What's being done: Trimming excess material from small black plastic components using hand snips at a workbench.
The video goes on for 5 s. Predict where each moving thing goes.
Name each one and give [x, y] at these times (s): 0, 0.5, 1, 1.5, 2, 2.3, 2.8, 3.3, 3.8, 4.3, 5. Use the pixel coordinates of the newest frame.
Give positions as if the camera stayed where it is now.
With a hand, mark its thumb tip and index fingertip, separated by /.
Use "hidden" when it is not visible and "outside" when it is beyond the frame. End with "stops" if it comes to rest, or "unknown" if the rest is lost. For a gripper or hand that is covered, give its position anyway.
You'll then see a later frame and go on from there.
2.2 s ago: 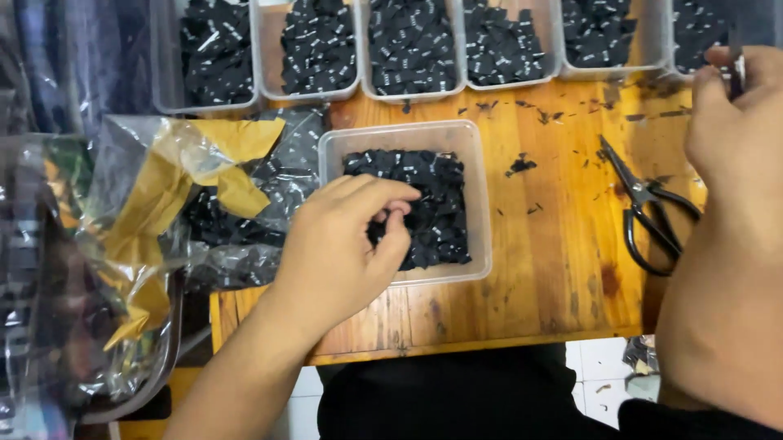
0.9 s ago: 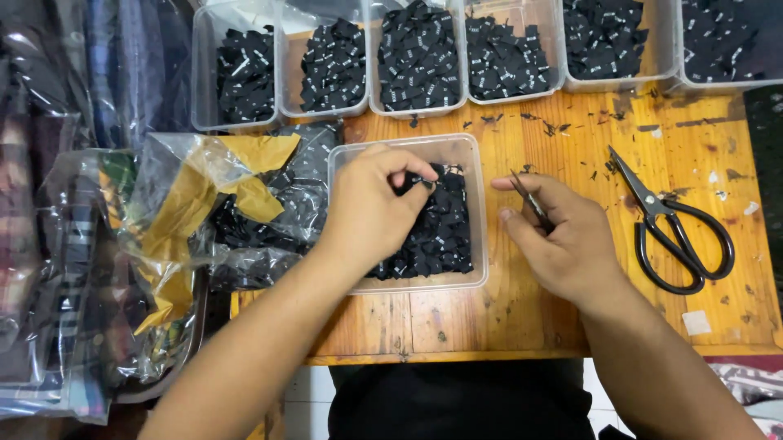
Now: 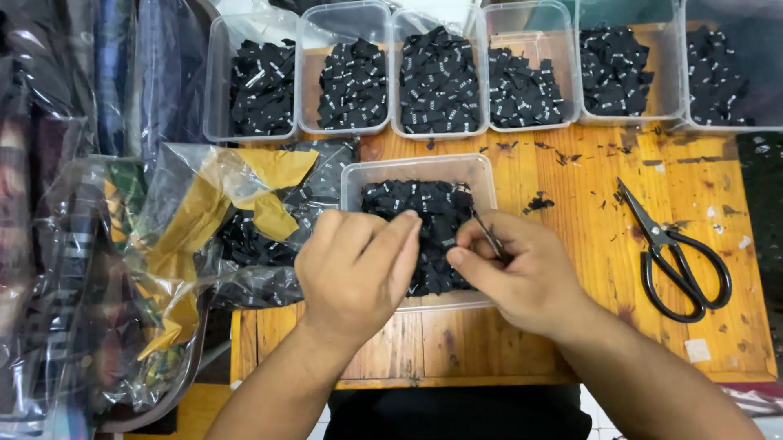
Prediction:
small black thread snips: [491, 237] [489, 260] [512, 246] [494, 255] [530, 225] [512, 249] [508, 262] [474, 270] stops
small black size label: [448, 244] [441, 250] [454, 246] [466, 242] [477, 239] [453, 248] [444, 252] [434, 256] stops
left hand: [412, 224]/[416, 222] [423, 241]/[429, 233] [419, 250]/[412, 228] [438, 266]/[427, 232] [412, 243]/[409, 266] [448, 271]/[438, 232] [436, 264]/[427, 231] [430, 259]/[434, 247] [431, 264]/[432, 249] stops
right hand: [455, 251]/[456, 244] [447, 258]/[449, 259] [478, 243]/[472, 229] [458, 259]/[452, 239] [487, 231]/[486, 234] [467, 245]/[464, 246] [512, 279]/[485, 242] [464, 289]/[457, 242] stops

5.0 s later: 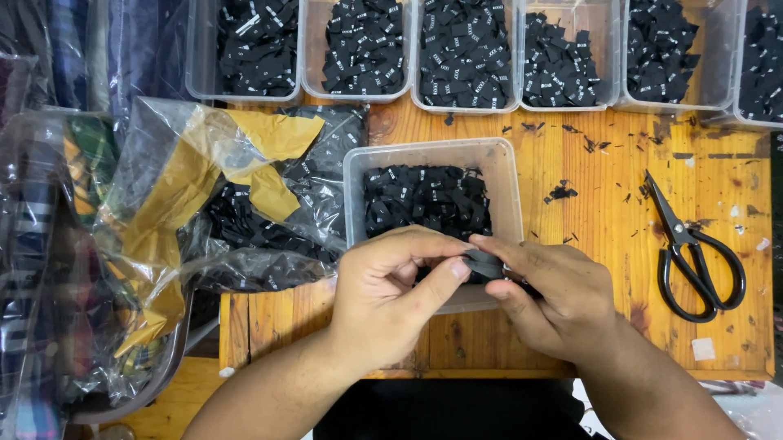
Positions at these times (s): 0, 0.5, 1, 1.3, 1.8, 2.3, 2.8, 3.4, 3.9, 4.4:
small black thread snips: [503, 269] [502, 269] [502, 268] [502, 270] [510, 262] [538, 259] [549, 262] [533, 275] [540, 265] [535, 273]
small black size label: [469, 254] [467, 254] [469, 255] [470, 256] [469, 249] [485, 245] [501, 241] [486, 272] [473, 259] [490, 273]
left hand: [464, 266]/[469, 252] [464, 267]/[470, 254] [464, 267]/[470, 254] [466, 268]/[472, 255] [462, 265]/[466, 245] [448, 262]/[476, 226] [454, 295]/[513, 252] [472, 276]/[481, 265] [466, 270]/[467, 257] [482, 274]/[488, 258]
right hand: [492, 289]/[484, 241] [493, 287]/[482, 239] [491, 288]/[483, 242] [492, 287]/[481, 244] [504, 285]/[491, 234] [518, 280]/[509, 224] [516, 269]/[512, 259] [498, 283]/[498, 279] [511, 274]/[501, 260] [500, 276]/[498, 270]

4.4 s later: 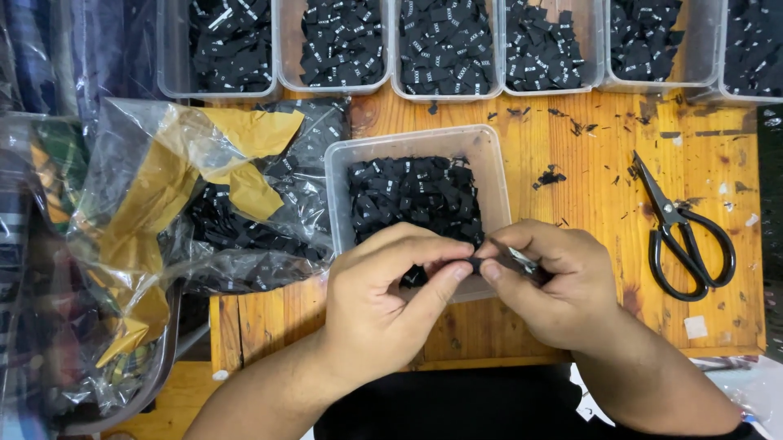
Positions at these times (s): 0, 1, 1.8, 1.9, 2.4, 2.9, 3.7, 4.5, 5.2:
small black thread snips: [521, 260] [484, 257] [480, 271] [480, 273] [481, 272] [480, 272] [481, 268] [481, 269] [494, 254]
small black size label: [475, 263] [430, 239] [437, 255] [439, 259] [439, 259] [434, 258] [435, 250] stops
left hand: [464, 264]/[470, 247] [428, 248]/[428, 237] [432, 257]/[438, 254] [433, 258]/[440, 255] [432, 262]/[437, 260] [430, 261]/[427, 266] [426, 252]/[431, 250] [430, 254]/[433, 254] [423, 250]/[428, 247]
right hand: [486, 265]/[484, 259] [478, 278]/[464, 239] [472, 296]/[454, 257] [472, 300]/[455, 261] [472, 296]/[459, 258] [470, 294]/[459, 256] [468, 288]/[466, 246] [468, 288]/[463, 251] [486, 272]/[476, 242]

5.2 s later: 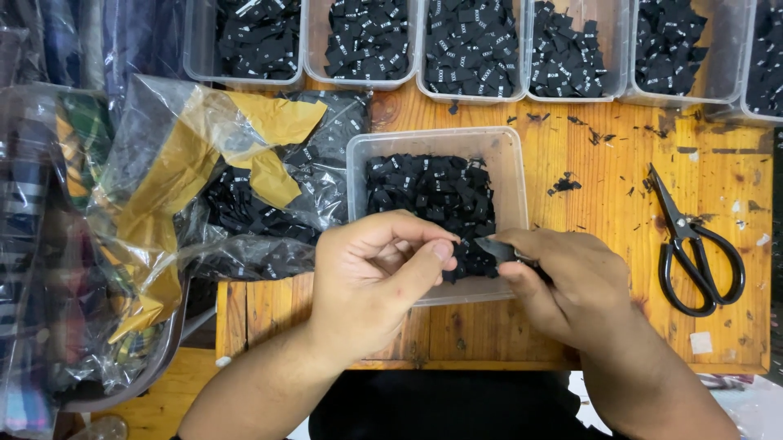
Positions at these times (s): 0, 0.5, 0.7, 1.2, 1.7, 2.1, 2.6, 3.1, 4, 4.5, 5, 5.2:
small black thread snips: [514, 255] [503, 261] [506, 263] [505, 267] [515, 266] [529, 247] [547, 256] [548, 254] [548, 259] [587, 203] [546, 58] [562, 71]
small black size label: [458, 246] [465, 247] [471, 253] [471, 255] [480, 258] [470, 248] [495, 264] [496, 263] [493, 262] [528, 216] hidden hidden
left hand: [447, 246]/[452, 243] [457, 252]/[460, 246] [463, 258]/[471, 251] [470, 262]/[474, 256] [474, 267]/[479, 253] [468, 261]/[458, 242] [487, 266]/[479, 261] [487, 267]/[481, 263] [482, 266]/[478, 254] [426, 241]/[422, 238] [420, 218]/[405, 235] [430, 232]/[407, 245]
right hand: [506, 272]/[494, 242] [499, 281]/[487, 253] [501, 285]/[488, 252] [498, 288]/[486, 256] [511, 282]/[498, 257] [532, 260]/[505, 237] [511, 260]/[507, 257] [516, 256]/[512, 257] [507, 264]/[504, 253] [553, 203]/[550, 216] [526, 59]/[519, 72] [540, 74]/[544, 25]

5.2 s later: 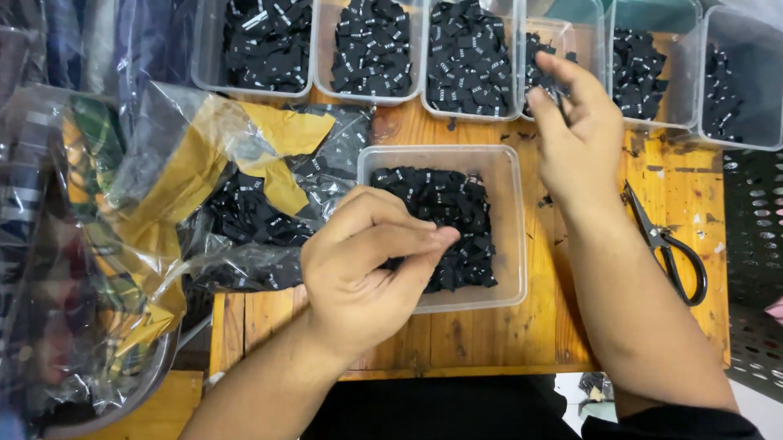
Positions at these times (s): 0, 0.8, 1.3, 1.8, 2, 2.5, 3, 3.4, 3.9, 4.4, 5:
small black thread snips: [557, 93] [657, 182] [648, 199] [635, 196] [636, 201] [628, 203] [628, 207] [635, 207] [634, 205] stops
left hand: [455, 234]/[438, 245] [458, 264]/[478, 264] [419, 252]/[441, 251] [459, 263]/[463, 267] [432, 276]/[440, 279] [455, 266]/[465, 263] [426, 274]/[438, 274] [443, 279]/[438, 290] [455, 287]/[446, 299] [448, 249]/[463, 262] [467, 255]/[481, 262]
right hand: [537, 94]/[540, 52] [627, 173]/[610, 166] [615, 189]/[601, 180] [607, 186]/[596, 178] [607, 189]/[597, 181] [600, 191]/[590, 183] stops

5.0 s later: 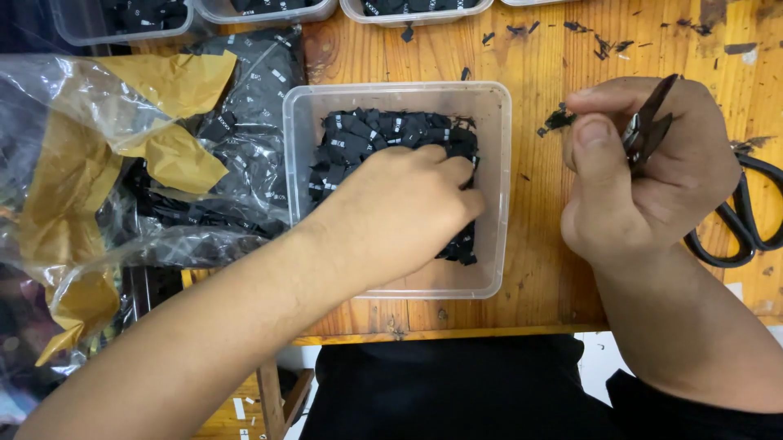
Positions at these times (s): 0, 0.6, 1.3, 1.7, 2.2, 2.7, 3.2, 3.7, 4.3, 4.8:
small black thread snips: [644, 130] [527, 173] [665, 88] [708, 90] [701, 95] [683, 99] [674, 107] [626, 115] [524, 183] [543, 176]
small black size label: hidden hidden hidden hidden hidden hidden hidden hidden [456, 203] [469, 190]
left hand: [432, 209]/[451, 215] [444, 188]/[445, 183] [562, 244]/[590, 209] [415, 223]/[426, 236] [436, 206]/[431, 220] [440, 191]/[418, 219] [414, 219]/[428, 228] [426, 211]/[433, 216] [440, 216]/[445, 205] [477, 212]/[482, 175]
right hand: [596, 112]/[585, 103] [482, 180]/[477, 159] [607, 88]/[586, 96] [652, 94]/[639, 76] [641, 98]/[630, 82] [623, 104]/[616, 87] [616, 109]/[607, 95] [578, 118]/[567, 96] [485, 199]/[488, 193] [495, 191]/[496, 191]

